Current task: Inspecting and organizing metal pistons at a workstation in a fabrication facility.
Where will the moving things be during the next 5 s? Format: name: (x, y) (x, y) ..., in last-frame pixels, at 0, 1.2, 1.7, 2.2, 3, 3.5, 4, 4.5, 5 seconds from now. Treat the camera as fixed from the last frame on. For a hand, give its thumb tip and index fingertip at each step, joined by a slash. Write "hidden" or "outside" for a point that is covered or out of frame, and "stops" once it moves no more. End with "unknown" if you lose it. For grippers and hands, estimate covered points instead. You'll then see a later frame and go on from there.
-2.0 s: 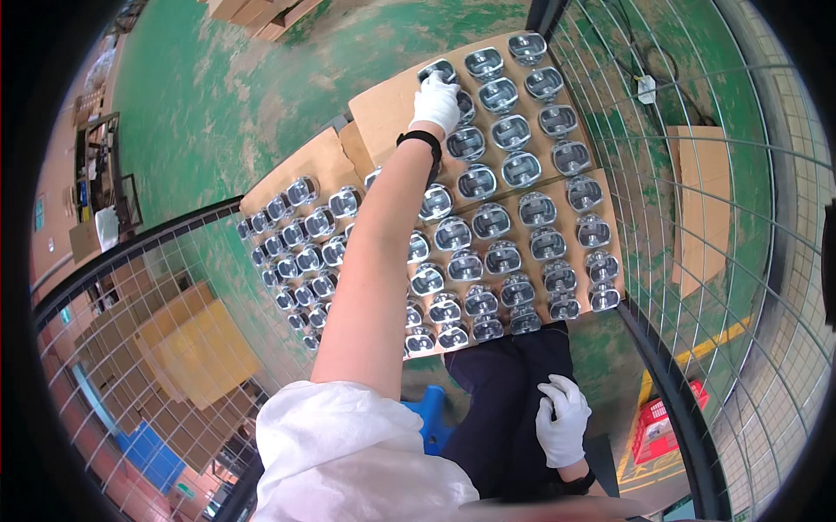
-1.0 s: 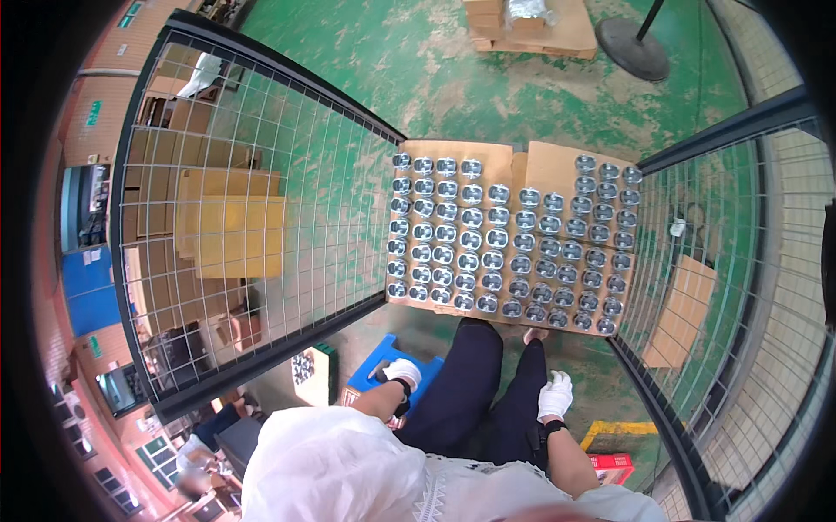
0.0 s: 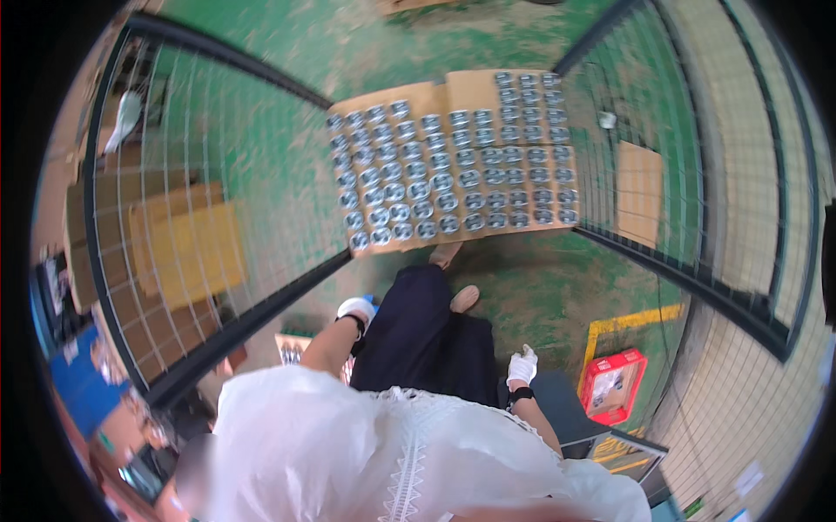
silver metal piston: (504, 80) (502, 79) (474, 94) stops
silver metal piston: (528, 80) (528, 80) (528, 80) (526, 81) (452, 100) (457, 95) stops
silver metal piston: (551, 80) (551, 80) (551, 80) (551, 80) (551, 80) (551, 80) (513, 64) (424, 103) (429, 103)
left hand: (371, 308)/(368, 309) (499, 83)/(502, 84) (471, 103)/(474, 100) (521, 84)/(520, 82) (446, 109)/(449, 106) (538, 82)/(542, 79) (512, 72)/(518, 68) (421, 112)/(426, 108) (448, 102)/(451, 90)
right hand: (518, 354)/(525, 346) (697, 363)/(705, 362) (695, 354)/(701, 354) (692, 351)/(698, 353) (699, 335)/(703, 338) (697, 337)/(698, 343) (706, 319)/(707, 326) (715, 303)/(718, 306) (716, 302)/(720, 305)

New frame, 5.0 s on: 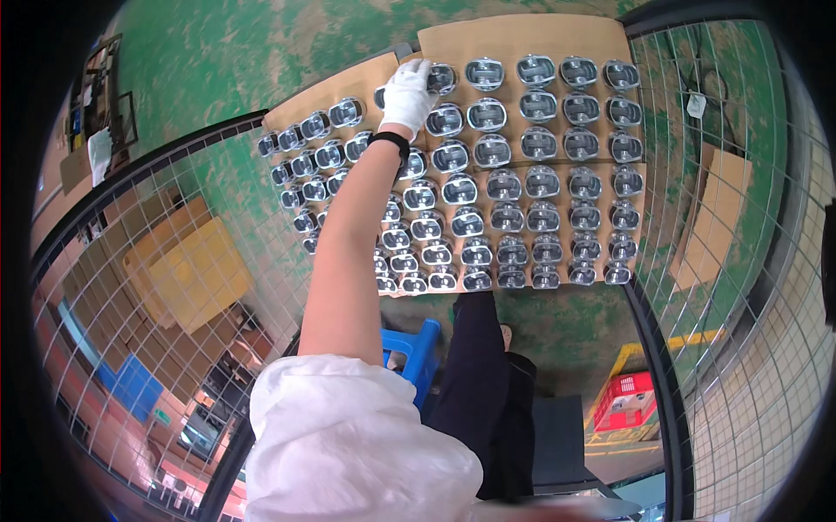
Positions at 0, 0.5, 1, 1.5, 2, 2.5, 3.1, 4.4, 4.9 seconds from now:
left hand: (429, 86)/(431, 63) (441, 83)/(439, 62) (438, 225)/(433, 200) (384, 368)/(382, 358) (375, 389)/(374, 381) (339, 292)/(337, 282) (301, 134)/(304, 122) (358, 110)/(356, 91) (400, 98)/(399, 80)
right hand: outside/(704, 520) (703, 515)/(718, 505) (701, 509)/(716, 506) (714, 459)/(734, 464) (742, 465)/(742, 448) (732, 487)/(729, 469) (719, 519)/(719, 502) outside/(709, 512) outside/(708, 515)

